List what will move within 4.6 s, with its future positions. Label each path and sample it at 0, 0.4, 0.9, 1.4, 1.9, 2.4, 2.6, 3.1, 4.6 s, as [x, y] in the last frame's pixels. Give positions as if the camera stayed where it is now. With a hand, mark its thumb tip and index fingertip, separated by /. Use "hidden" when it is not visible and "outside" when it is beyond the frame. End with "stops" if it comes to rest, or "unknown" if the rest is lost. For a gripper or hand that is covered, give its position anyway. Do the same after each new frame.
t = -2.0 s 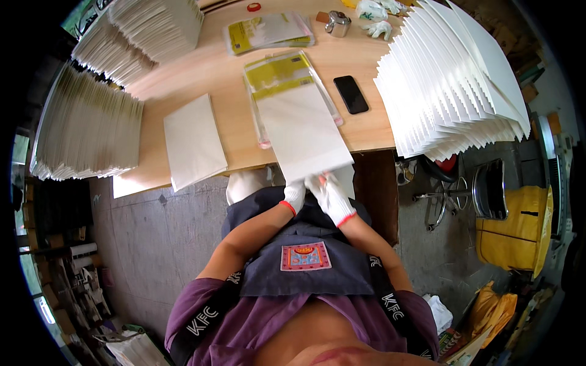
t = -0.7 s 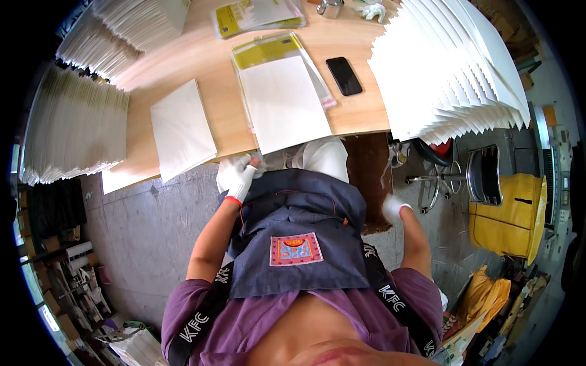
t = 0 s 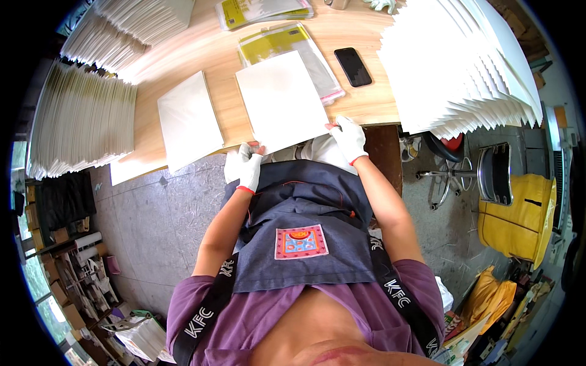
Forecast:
white paper sheet: [281, 101] [271, 95] [188, 118] stops
white paper sheet: hidden hidden [500, 38] [500, 38] [499, 29] [503, 59] [512, 70] [335, 150] [295, 90]
clear plastic sleeve with yellow print: [281, 101] [271, 95] [188, 118] stops
clear plastic sleeve with yellow print: hidden hidden [286, 71] [286, 71] [286, 71] [288, 67] [289, 67] [287, 67] [293, 87]
left hand: [260, 151]/[258, 148] [243, 140]/[242, 132] [180, 167]/[173, 157] [174, 159]/[165, 155] [233, 128]/[230, 112] [279, 112]/[276, 102] [278, 106]/[276, 95] [271, 106]/[272, 100] [294, 149]/[300, 144]
right hand: [331, 126]/[338, 127] [322, 132]/[320, 135] [225, 135]/[234, 134] [459, 79]/[462, 75] [533, 95]/[539, 82] [536, 129]/[527, 133] [541, 135]/[538, 133] [388, 162]/[380, 150] [318, 139]/[307, 134]

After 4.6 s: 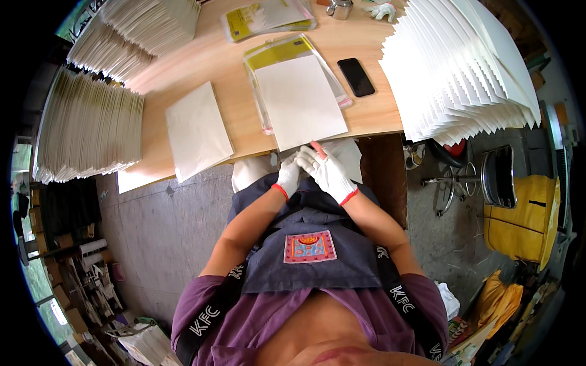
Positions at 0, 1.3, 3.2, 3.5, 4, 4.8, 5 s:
white paper sheet: [299, 101] [297, 104] [198, 126] stops
white paper sheet: hidden hidden [508, 39] [508, 33] [506, 68] [342, 165] [340, 165]
clear plastic sleeve with yellow print: [298, 98] [298, 104] [198, 126] stops
left hand: [300, 159]/[305, 154] [277, 163]/[282, 153] [185, 173]/[179, 163] [194, 154]/[187, 141] [281, 127]/[282, 117] [284, 118]/[282, 109] [283, 118]/[283, 108]
right hand: [323, 149]/[312, 144] [351, 157]/[355, 149] [508, 66]/[509, 57] [524, 79]/[524, 66] [535, 131]/[520, 129] [394, 170]/[385, 159] [395, 171]/[384, 161]

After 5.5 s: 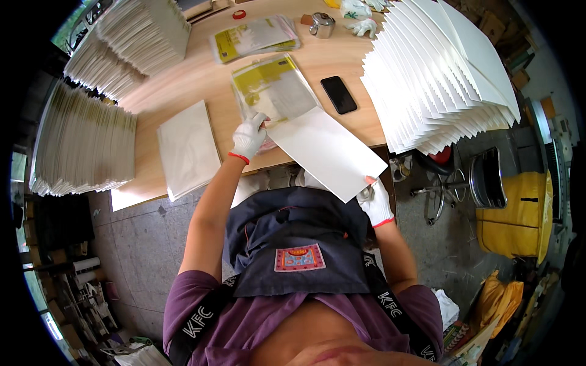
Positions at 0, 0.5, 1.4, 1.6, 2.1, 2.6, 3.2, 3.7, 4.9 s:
white paper sheet: [327, 151] [324, 149] [281, 120] [282, 119] [279, 119] [280, 121] [278, 125] [276, 125] [187, 147]
clear plastic sleeve with yellow print: [275, 95] [273, 94] [279, 118] [281, 119] [278, 119] [279, 121] [277, 125] [276, 125] [186, 147]
left hand: [261, 127]/[266, 121] [266, 136]/[262, 121] [276, 178]/[280, 175] [261, 175]/[265, 173] [257, 176]/[261, 175] [253, 179]/[259, 177] [252, 180]/[255, 184] [257, 182]/[259, 177] [178, 194]/[170, 183]
right hand: [367, 177]/[364, 170] [362, 178]/[358, 173] [297, 169]/[290, 168] [278, 174]/[276, 170] [330, 153]/[331, 155] [285, 176]/[281, 173] [373, 161]/[369, 164] [322, 174]/[322, 162] [218, 165]/[228, 165]

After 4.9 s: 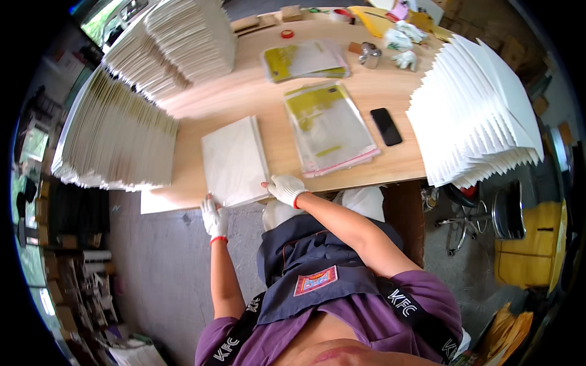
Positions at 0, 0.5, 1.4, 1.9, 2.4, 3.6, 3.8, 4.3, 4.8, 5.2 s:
white paper sheet: [508, 90] [508, 90] [508, 90] [513, 145] [374, 181] [360, 189] [355, 193] [353, 198] [340, 181] [338, 150]
clear plastic sleeve with yellow print: [329, 127] [329, 127] [329, 127] [330, 125] [327, 123] [317, 141] [312, 142] [312, 145] [317, 149] [338, 148]
left hand: [217, 207]/[210, 195] [219, 196]/[208, 184] [300, 180]/[302, 167] [319, 159]/[316, 153] [311, 156]/[316, 152] [346, 163]/[356, 157] [338, 172]/[347, 166] [326, 186]/[332, 181] [315, 190]/[323, 189] [335, 205]/[338, 202]
right hand: [267, 184]/[275, 185] [498, 123]/[500, 116] [545, 193]/[532, 192] [533, 175]/[531, 164] [412, 203]/[407, 200] [394, 218]/[389, 214] [389, 217]/[384, 214] [384, 226]/[379, 223] [366, 211]/[363, 211] [362, 192]/[354, 190]

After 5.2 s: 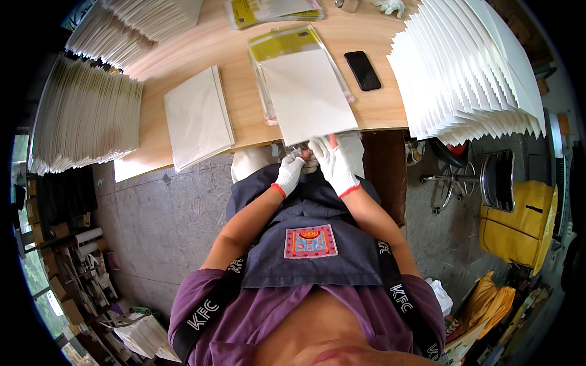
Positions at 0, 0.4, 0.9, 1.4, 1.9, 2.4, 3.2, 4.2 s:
white paper sheet: [308, 95] [302, 95] [300, 94] [301, 98] [292, 106] [196, 105] [199, 114] [199, 114]
white paper sheet: hidden hidden hidden hidden hidden hidden [518, 46] [514, 83]
clear plastic sleeve with yellow print: [306, 92] [301, 96] [300, 94] [302, 98] [292, 106] [195, 105] [199, 114] [199, 114]
left hand: [304, 154]/[309, 151] [278, 150]/[283, 148] [275, 150]/[279, 149] [274, 157]/[281, 147] [263, 152]/[260, 148] [176, 154]/[172, 144] [190, 146]/[180, 139] [286, 114]/[284, 106]
right hand: [332, 140]/[325, 138] [304, 154]/[299, 151] [335, 137]/[335, 140] [368, 165]/[373, 157] [342, 133]/[347, 136] [242, 125]/[246, 129] [509, 60]/[510, 54] [541, 144]/[531, 133]

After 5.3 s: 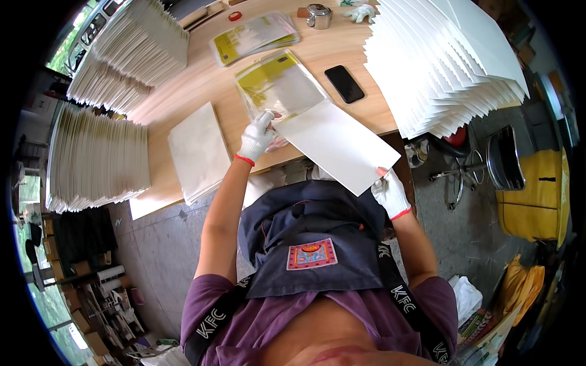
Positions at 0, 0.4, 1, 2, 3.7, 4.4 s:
white paper sheet: [336, 145] [327, 147] [294, 115] [295, 115] [205, 150] [197, 151]
white paper sheet: hidden hidden hidden hidden [467, 24] [487, 47]
clear plastic sleeve with yellow print: [280, 91] [280, 93] [292, 111] [295, 115] [205, 150] [197, 151]
left hand: [268, 127]/[277, 118] [282, 132]/[273, 124] [309, 169]/[312, 165] [275, 176]/[277, 176] [193, 193]/[181, 185] [239, 158]/[231, 141]
right hand: [379, 167]/[379, 163] [369, 175]/[365, 171] [332, 157]/[325, 151] [407, 173]/[409, 178] [269, 140]/[271, 136] [528, 90]/[521, 88]

